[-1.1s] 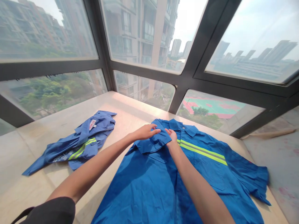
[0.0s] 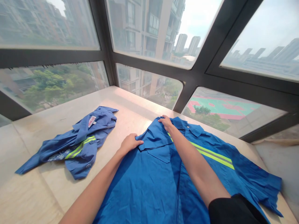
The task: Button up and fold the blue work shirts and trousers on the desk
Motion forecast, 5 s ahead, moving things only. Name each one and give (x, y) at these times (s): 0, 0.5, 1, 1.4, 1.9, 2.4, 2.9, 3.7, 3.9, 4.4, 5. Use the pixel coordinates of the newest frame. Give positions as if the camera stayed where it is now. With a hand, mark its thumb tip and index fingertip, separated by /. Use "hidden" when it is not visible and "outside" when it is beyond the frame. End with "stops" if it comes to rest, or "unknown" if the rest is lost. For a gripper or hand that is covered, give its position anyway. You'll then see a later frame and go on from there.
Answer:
blue short-sleeved work shirt with reflective stripes: (179, 174) (180, 173) (180, 173) (181, 173) (180, 173) (180, 175) (180, 178) (180, 176) (179, 176) (177, 176) (174, 181)
left hand: (143, 142)/(138, 142) (150, 129)/(143, 123) (168, 147)/(164, 134) (166, 146)/(167, 142) (165, 150)/(167, 150) (160, 147)/(164, 143) (144, 151)/(138, 140) (139, 135)/(137, 142) (138, 137)/(135, 142) (133, 135)/(132, 138) (135, 142)/(130, 146)
right hand: (158, 120)/(160, 115) (159, 122)/(160, 117) (161, 118)/(160, 118) (159, 120)/(157, 118) (158, 118)/(159, 118) (155, 119)/(159, 115) (158, 118)/(159, 117) (153, 118)/(159, 117) (154, 118)/(159, 117) (156, 118)/(159, 118) (136, 146)/(137, 131)

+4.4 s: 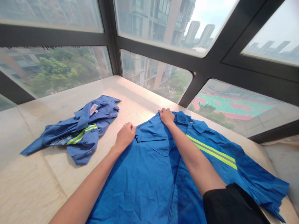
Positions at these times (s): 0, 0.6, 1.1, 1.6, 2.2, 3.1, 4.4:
blue short-sleeved work shirt with reflective stripes: (178, 169) (177, 171) (177, 175) (175, 175) (178, 172) (178, 169) (168, 174)
left hand: (135, 126)/(134, 129) (137, 134)/(131, 136) (135, 134)/(134, 132) (131, 131)/(133, 130) (134, 127)/(134, 129) (133, 129)/(132, 133) (156, 159)/(149, 143)
right hand: (160, 110)/(163, 111) (137, 137)/(139, 123) (145, 137)/(142, 136) (146, 145)/(148, 133) (153, 118)/(146, 118) (155, 114)/(154, 115) (187, 145)/(186, 136)

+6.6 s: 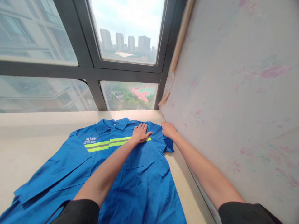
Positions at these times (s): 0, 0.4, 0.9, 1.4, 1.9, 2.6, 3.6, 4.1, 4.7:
blue short-sleeved work shirt with reflective stripes: (106, 176) (108, 176) (107, 180) (110, 182) (111, 178) (111, 179) (112, 178) (110, 180) (109, 183)
left hand: (151, 132)/(147, 125) (153, 133)/(147, 125) (152, 139)/(153, 135) (165, 161)/(166, 149) (138, 137)/(140, 136) (144, 132)/(142, 131) (154, 131)/(152, 126) stops
right hand: (164, 129)/(162, 126) (163, 127)/(164, 126) (160, 122)/(162, 120) (149, 121)/(150, 117) (154, 149)/(153, 142) (156, 154)/(151, 152) (155, 145)/(158, 137) (157, 147)/(160, 153) (161, 145)/(159, 142)

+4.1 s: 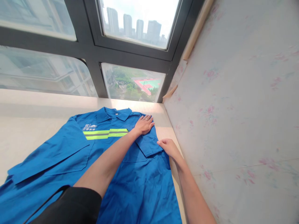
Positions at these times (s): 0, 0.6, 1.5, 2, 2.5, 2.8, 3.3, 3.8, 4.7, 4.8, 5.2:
blue short-sleeved work shirt with reflective stripes: (105, 169) (104, 171) (108, 175) stops
left hand: (154, 123)/(153, 118) (155, 124)/(152, 118) (151, 123)/(152, 121) (139, 144)/(136, 133) (93, 166)/(92, 154) (90, 198)/(86, 182) (82, 220)/(77, 200) (115, 169)/(111, 154) stops
right hand: (157, 142)/(159, 148) (161, 140)/(159, 136) (147, 155)/(155, 142) (146, 154)/(155, 141) (146, 151)/(153, 139) (143, 157)/(149, 145) (118, 188)/(122, 170) (121, 129)/(121, 123) (133, 114)/(136, 109) (136, 115)/(139, 110) (140, 117)/(144, 112)

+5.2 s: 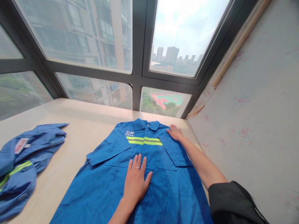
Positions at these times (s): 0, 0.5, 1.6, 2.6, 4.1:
left hand: (150, 172)/(146, 157) (150, 171)/(146, 157) (146, 164)/(144, 157) unknown
right hand: (167, 129)/(169, 125) (169, 129)/(171, 125) (171, 148)/(172, 140) (172, 142)/(173, 135) (161, 176)/(156, 169)

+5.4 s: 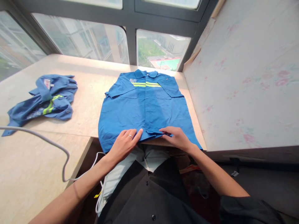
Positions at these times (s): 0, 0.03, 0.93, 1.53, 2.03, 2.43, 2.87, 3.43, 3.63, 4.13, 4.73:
blue short-sleeved work shirt with reflective stripes: (145, 107) (145, 107) (134, 115) (142, 110) (140, 101) (135, 96) (138, 99) (139, 100) (139, 99) stops
left hand: (135, 139)/(142, 132) (133, 138)/(141, 131) (107, 119)/(99, 126) (123, 68)/(115, 81) (121, 84)/(108, 82) (107, 85)/(107, 85) (115, 81)/(113, 82) (114, 81)/(115, 82) (115, 78)/(113, 76) (140, 90)/(139, 86) (116, 88)/(118, 89)
right hand: (162, 135)/(158, 133) (163, 134)/(158, 132) (178, 127)/(187, 132) (169, 84)/(178, 90) (165, 89)/(173, 89) (174, 90)/(181, 90) (162, 85)/(169, 85) (162, 84)/(166, 87) (166, 84)/(167, 87) (144, 91)/(145, 86) (166, 91)/(165, 88)

